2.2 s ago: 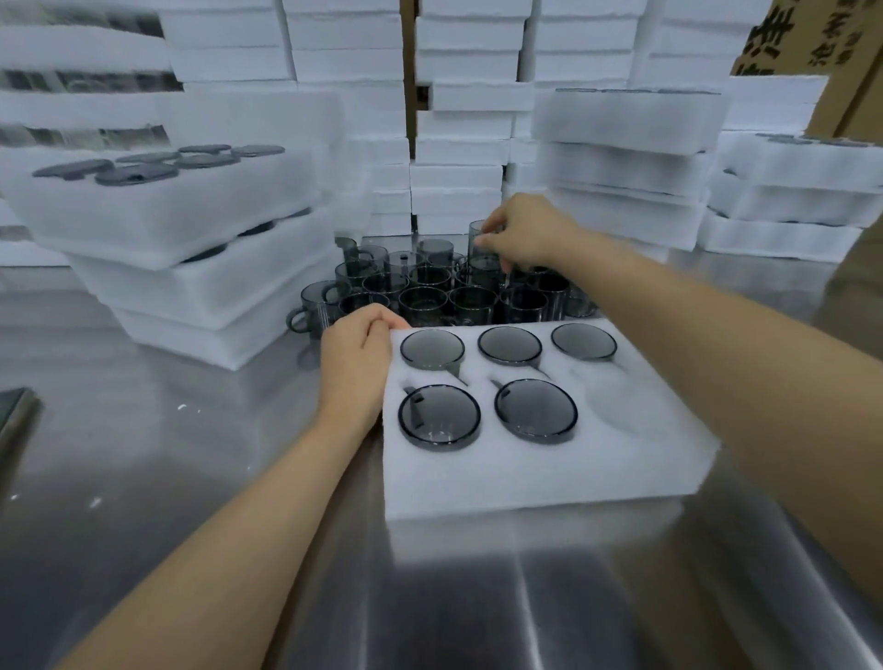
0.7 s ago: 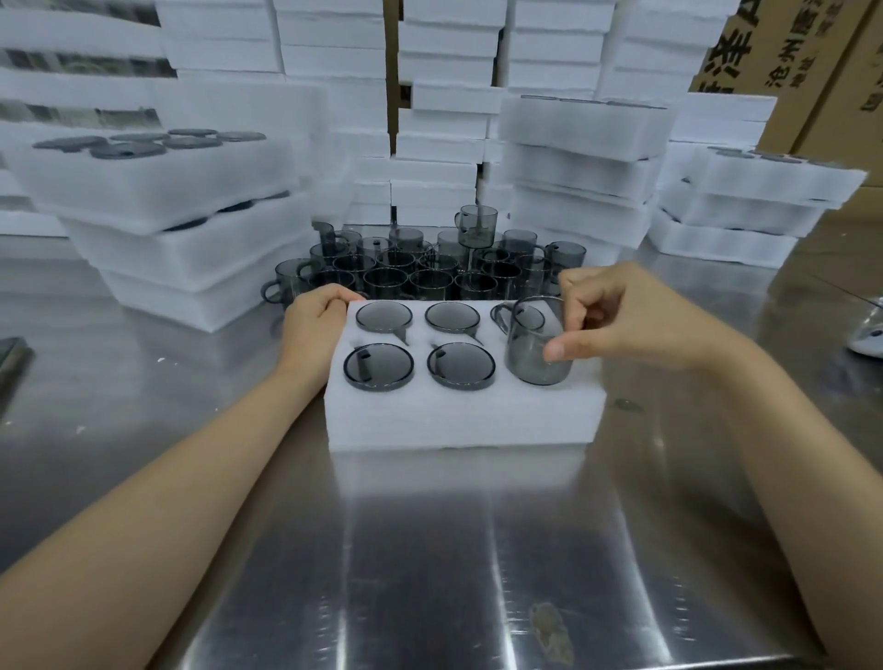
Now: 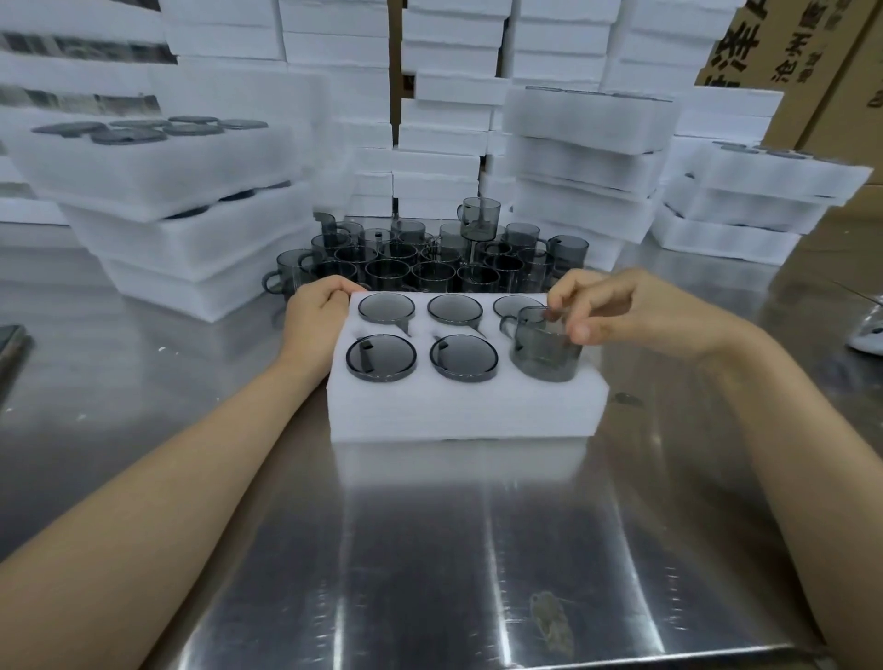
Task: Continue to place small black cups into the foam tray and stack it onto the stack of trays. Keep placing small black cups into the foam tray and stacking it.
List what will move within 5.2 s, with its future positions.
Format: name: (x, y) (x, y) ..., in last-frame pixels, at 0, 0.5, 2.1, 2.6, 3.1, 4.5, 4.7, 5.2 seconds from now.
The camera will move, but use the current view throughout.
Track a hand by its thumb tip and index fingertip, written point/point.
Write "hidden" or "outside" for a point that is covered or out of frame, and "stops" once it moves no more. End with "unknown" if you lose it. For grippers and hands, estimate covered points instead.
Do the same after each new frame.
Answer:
white foam tray: (466, 366) (466, 366) (468, 368) (538, 327) (686, 230) (679, 300) stops
small black glass cup: (546, 343) (550, 347) (547, 359) (631, 331) (758, 262) (662, 296) stops
left hand: (334, 299)/(367, 299) (334, 298)/(367, 299) (368, 299)/(374, 259) (367, 244)/(376, 260) (363, 261)/(412, 281) (372, 292)/(398, 302) (374, 285)/(398, 299) (379, 297)/(391, 315)
right hand: (559, 336)/(564, 342) (567, 372)/(513, 319) (532, 329)/(516, 312) (620, 252)/(625, 222) (789, 253)/(768, 241) (488, 223)/(487, 173) (377, 152)/(361, 103) (307, 106)/(288, 77)

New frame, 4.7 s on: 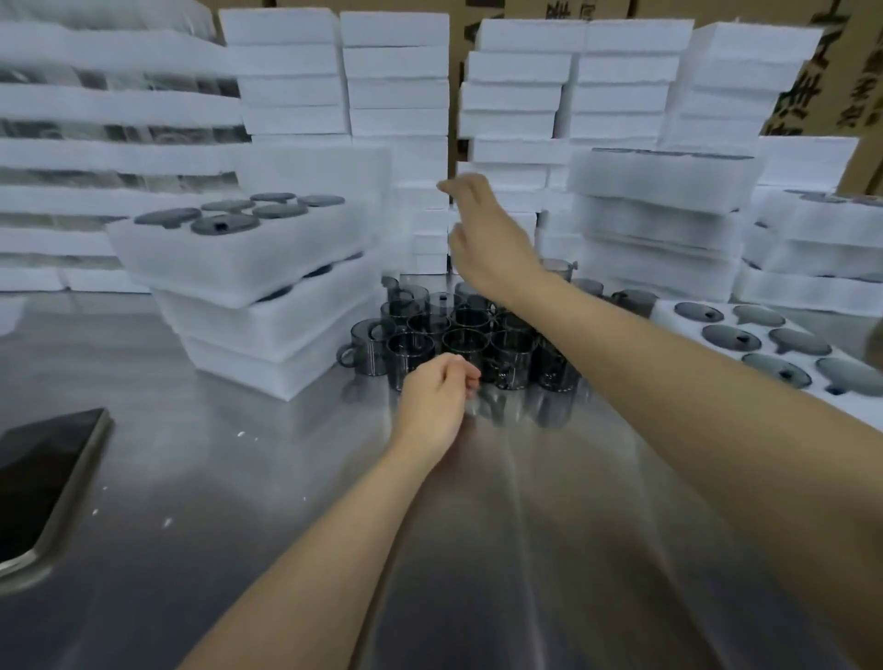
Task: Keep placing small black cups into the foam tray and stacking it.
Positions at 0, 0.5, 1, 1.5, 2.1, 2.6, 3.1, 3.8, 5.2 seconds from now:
white foam tray: (315, 170) (315, 170) (301, 148) (436, 200) (584, 454) (568, 452) (591, 448) (576, 447) (570, 455)
small black glass cup: (556, 272) (556, 272) (556, 272) (556, 272) (556, 272) (556, 272) (553, 282) (525, 272) (499, 377)
left hand: (455, 359)/(483, 375) (460, 372)/(482, 398) (459, 382)/(465, 384) (394, 346)/(427, 352) (441, 342)/(423, 393) (460, 374)/(429, 406) (464, 377)/(431, 402) (470, 371)/(438, 402) (464, 374)/(443, 406)
right hand: (459, 225)/(444, 178) (381, 180)/(363, 153) (378, 180)/(367, 169) (560, 258)/(559, 240) (731, 276)/(726, 211) (591, 347)/(560, 340) (587, 294)/(565, 277) (551, 286)/(555, 265) (538, 393)/(524, 399)

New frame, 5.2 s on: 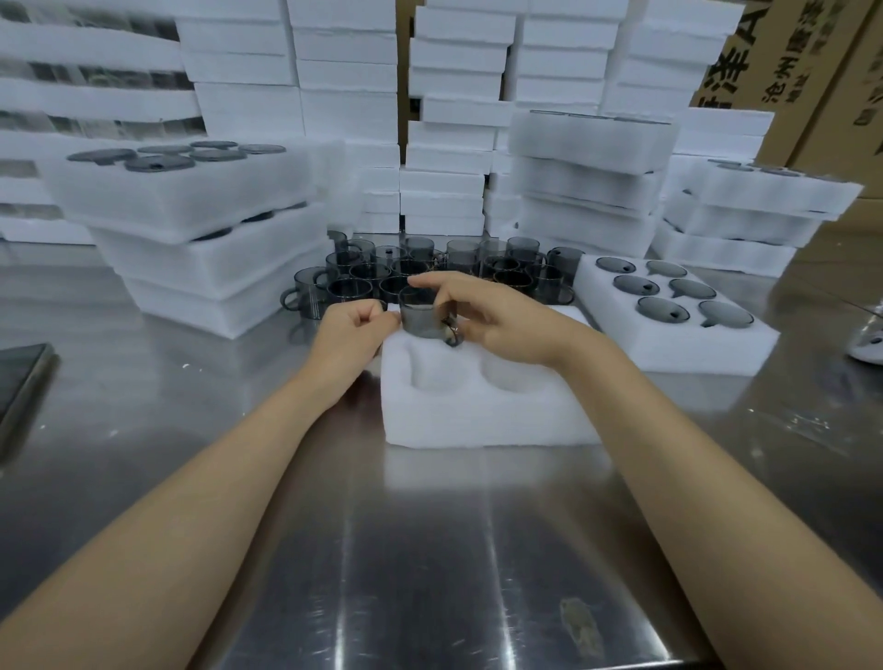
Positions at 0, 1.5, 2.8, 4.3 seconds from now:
white foam tray: (486, 380) (493, 387) (494, 386) (506, 387)
small black glass cup: (425, 312) (432, 333) stops
small black glass cup: hidden (489, 294) (504, 264) (497, 334)
right hand: (457, 326)/(443, 329) (518, 294)/(499, 267) (514, 240)/(522, 280) (495, 336)/(483, 316)

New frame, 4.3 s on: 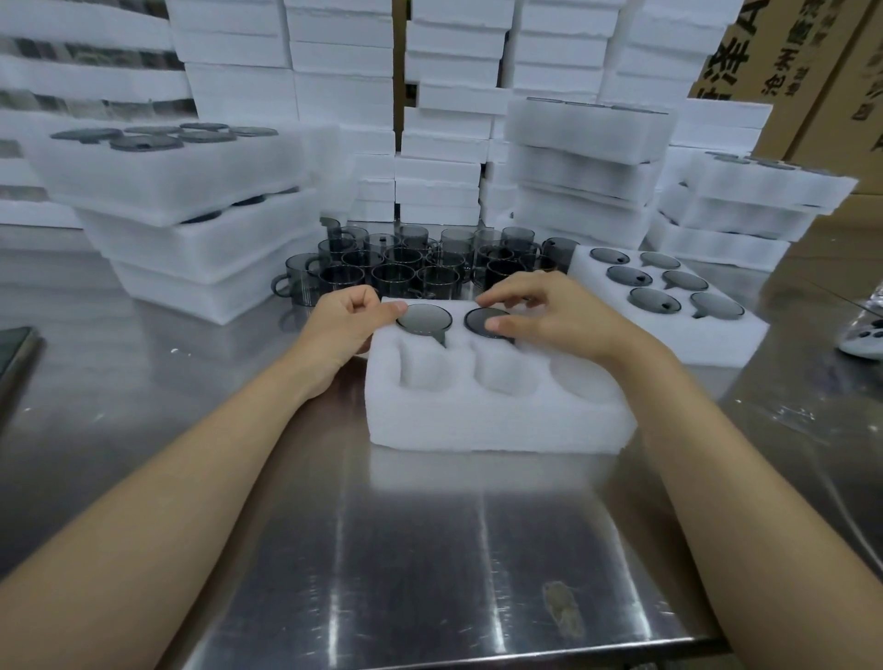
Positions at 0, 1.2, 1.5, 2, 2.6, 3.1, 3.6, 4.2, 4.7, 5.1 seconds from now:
white foam tray: (497, 376) (439, 374) (437, 375) (437, 373) (449, 367) (448, 367) (450, 367) (451, 368) (451, 368) (450, 386)
small black glass cup: (424, 321) (377, 315) (378, 315) (384, 314) (384, 314) (384, 314) (384, 314) (384, 314) (384, 314) (388, 320)
small black glass cup: (488, 322) (445, 321) (446, 321) (452, 318) (452, 318) (452, 318) (452, 318) (452, 318) (452, 318) (458, 329)
small black glass cup: hidden (504, 281) (512, 286) (542, 254) (577, 261) (524, 288) (521, 300) (522, 315) (519, 322) (529, 336)
left hand: (402, 303)/(369, 317) (342, 287)/(314, 295) (346, 290)/(320, 295) (353, 292)/(359, 279) (357, 287)/(367, 284) (357, 287)/(367, 285) (358, 287)/(366, 285) (358, 287)/(366, 284) (358, 288)/(366, 287) (362, 300)/(374, 294)
right hand: (486, 324)/(475, 304) (506, 288)/(512, 275) (526, 289)/(533, 282) (554, 258)/(547, 255) (589, 231)/(571, 241) (496, 294)/(510, 251) (492, 289)/(507, 275) (514, 297)/(493, 280) (519, 283)/(492, 292) (527, 289)/(517, 266)

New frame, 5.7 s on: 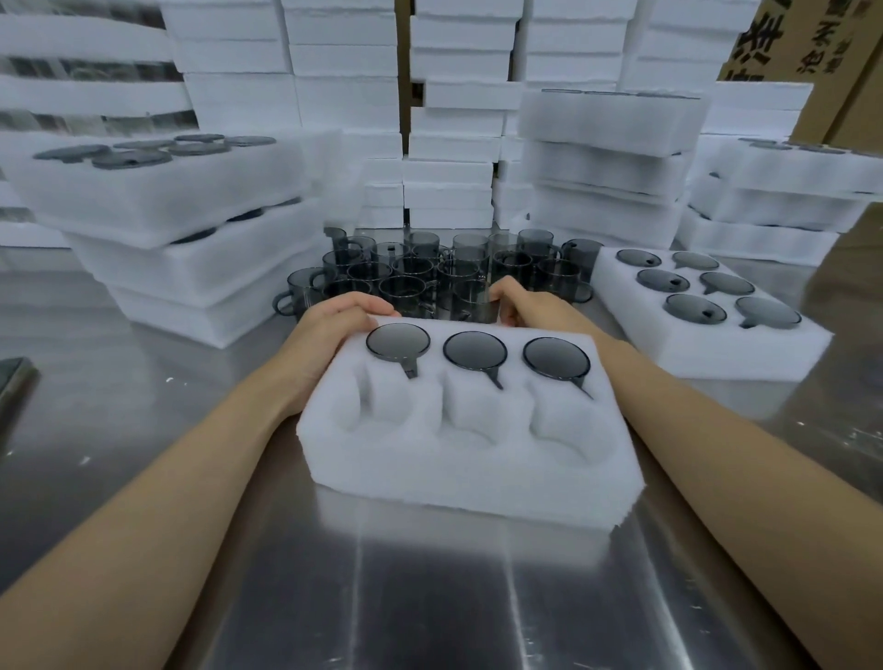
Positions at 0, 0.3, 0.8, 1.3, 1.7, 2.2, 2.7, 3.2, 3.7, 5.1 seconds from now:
white foam tray: (469, 417) (465, 414) (513, 383) (501, 387) (502, 385) (515, 373) (512, 373) (506, 378) stops
small black glass cup: (397, 341) (397, 344) (420, 337) stops
small black glass cup: (475, 351) (475, 352) (489, 326) stops
small black glass cup: (556, 359) (558, 360) (550, 322) stops
small black glass cup: (473, 300) (531, 267) (615, 155) (468, 319) (479, 323) (442, 397) (443, 403) (435, 404) (431, 404) (447, 400)
small black glass cup: hidden hidden hidden hidden hidden hidden hidden (347, 308) (351, 315) (468, 322)
left hand: (374, 326)/(393, 315) (376, 321)/(392, 319) (387, 311)/(400, 316) (390, 318)/(407, 321) (386, 320)/(407, 320) (385, 314)/(402, 310) (380, 313)/(398, 306) (327, 321)/(335, 286) (344, 323)/(355, 300) (441, 314)/(436, 275)
right hand: (492, 331)/(486, 303) (535, 287)/(555, 283) (554, 225)/(554, 198) (471, 307)/(487, 320) (471, 305)/(498, 307) (413, 379)/(459, 374) (419, 380)/(461, 395) (426, 466)/(424, 355) (423, 449)/(422, 361) (501, 332)/(479, 321)

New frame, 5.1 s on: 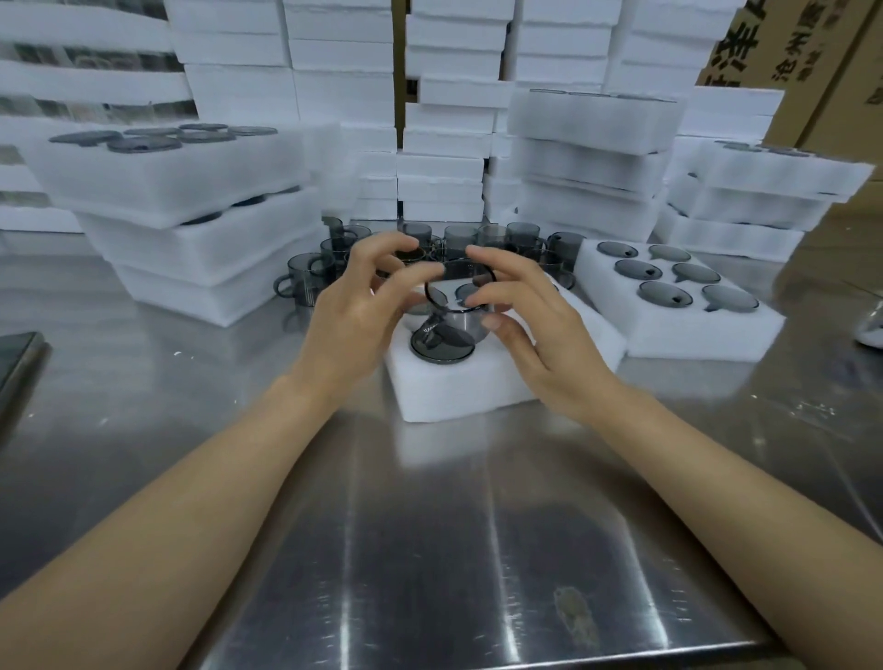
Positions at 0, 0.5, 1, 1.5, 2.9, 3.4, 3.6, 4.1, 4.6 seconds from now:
small black glass cup: (457, 297) (499, 268) (505, 310) (505, 327) (497, 337) stops
small black glass cup: (306, 278) (306, 278) (306, 278) (306, 278) (337, 285) (445, 260) (467, 272) (553, 253) (567, 312)
left hand: (433, 290)/(428, 255) (364, 276)/(374, 275) (372, 277)/(383, 285) (362, 279)/(374, 284) (324, 274)/(317, 276) (418, 270)/(425, 272) (457, 320)/(449, 300) (384, 277)/(383, 234) (383, 276)/(385, 252)
right hand: (487, 307)/(467, 297) (519, 268)/(525, 274) (487, 294)/(499, 295) (488, 313)/(487, 322) (455, 371)/(452, 313) (487, 308)/(478, 254) (478, 307)/(474, 275) (573, 233)/(570, 248) (560, 305)/(591, 302)

